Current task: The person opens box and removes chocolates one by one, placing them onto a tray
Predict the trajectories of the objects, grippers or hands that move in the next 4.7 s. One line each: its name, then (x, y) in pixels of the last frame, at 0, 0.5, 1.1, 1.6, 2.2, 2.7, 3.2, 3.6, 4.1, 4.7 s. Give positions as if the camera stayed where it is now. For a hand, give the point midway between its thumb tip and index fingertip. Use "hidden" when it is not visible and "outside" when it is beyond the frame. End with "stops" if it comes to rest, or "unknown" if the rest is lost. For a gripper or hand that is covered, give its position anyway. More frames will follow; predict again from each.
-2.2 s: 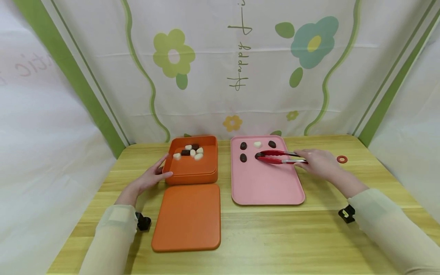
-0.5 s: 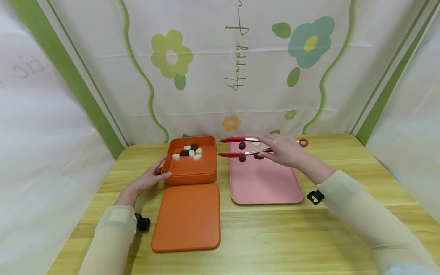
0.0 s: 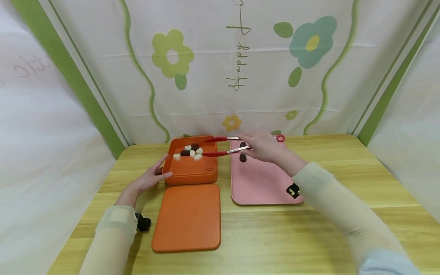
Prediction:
red-tipped metal tongs: (238, 145) (222, 145) (206, 150) (201, 152) (200, 154) (200, 155) (205, 151) (219, 144) (236, 143) (264, 149)
white heart-shaped chocolate: (177, 157) (177, 157) (177, 157) (177, 157) (177, 157) (174, 161) (178, 155) (187, 146) (199, 144) (225, 146)
right hand: (238, 146) (221, 146) (205, 151) (200, 152) (199, 155) (200, 159) (204, 153) (218, 146) (237, 145) (267, 152)

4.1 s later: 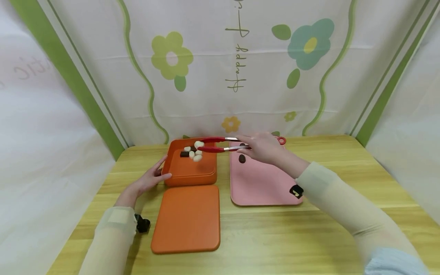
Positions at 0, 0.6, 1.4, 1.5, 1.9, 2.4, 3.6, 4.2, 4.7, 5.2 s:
red-tipped metal tongs: (235, 144) (263, 150) (296, 163) (299, 163) (309, 163) (313, 162) (312, 161) (296, 157) (275, 153) (253, 151)
white heart-shaped chocolate: (199, 144) (224, 147) (255, 156) (258, 155) (269, 155) (276, 154) stops
right hand: (236, 146) (265, 153) (301, 166) (303, 166) (314, 167) (318, 165) (314, 163) (300, 160) (277, 155) (254, 154)

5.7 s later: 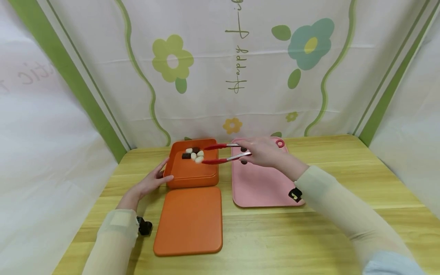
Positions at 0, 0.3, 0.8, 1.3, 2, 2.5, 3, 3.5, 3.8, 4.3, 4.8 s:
red-tipped metal tongs: (237, 151) (230, 153) (222, 152) (221, 152) (219, 153) (219, 153) (217, 157) (220, 154) (226, 150) (246, 146) (263, 155)
white oval chocolate: (199, 160) (199, 160) (199, 160) (199, 160) (197, 161) (197, 161) (192, 164) (191, 159) (193, 153) (209, 146) (225, 151)
right hand: (236, 153) (230, 154) (223, 155) (221, 155) (220, 157) (220, 157) (218, 161) (221, 158) (225, 152) (246, 149) (265, 157)

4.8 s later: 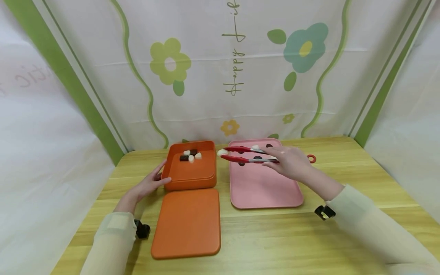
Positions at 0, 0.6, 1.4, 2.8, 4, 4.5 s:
red-tipped metal tongs: (260, 156) (277, 167) (279, 175) (275, 163) (242, 147) (228, 150)
white oval chocolate: (222, 153) (239, 164) (243, 175) stops
right hand: (262, 159) (279, 171) (281, 179) (277, 167) (241, 149) (227, 152)

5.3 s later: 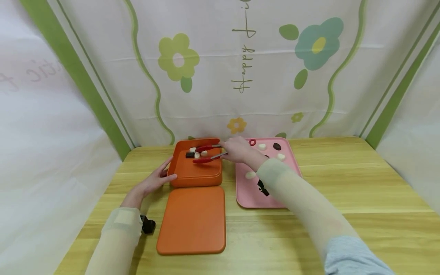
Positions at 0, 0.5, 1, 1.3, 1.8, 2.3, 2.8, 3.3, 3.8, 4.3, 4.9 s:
red-tipped metal tongs: (221, 151) (220, 153) (221, 153) (218, 155) (217, 157) (217, 157) (231, 150) (251, 150) (268, 157) (288, 161) (305, 172)
white rounded chocolate: (197, 155) (197, 155) (196, 159) (195, 159) (194, 161) (193, 161) (199, 151) (215, 150) (231, 155) (250, 157) (268, 169)
right hand: (221, 154) (221, 157) (222, 158) (220, 160) (219, 161) (219, 161) (229, 153) (248, 151) (270, 160) (290, 165) (307, 176)

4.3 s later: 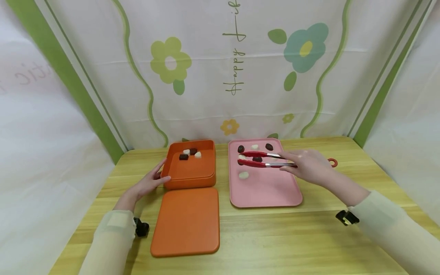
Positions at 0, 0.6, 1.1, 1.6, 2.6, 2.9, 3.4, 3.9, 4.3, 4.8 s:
red-tipped metal tongs: (278, 160) (295, 171) (294, 172) (295, 171) (264, 152) (254, 150) (238, 149) (226, 146) (216, 150) (207, 151)
white rounded chocolate: (242, 157) (260, 168) (260, 171) (260, 171) (260, 171) (260, 171) (260, 171) (260, 171) hidden hidden
right hand: (280, 164) (297, 174) (297, 176) (297, 174) (266, 156) (254, 152) (237, 150) (225, 147) (216, 152) (207, 155)

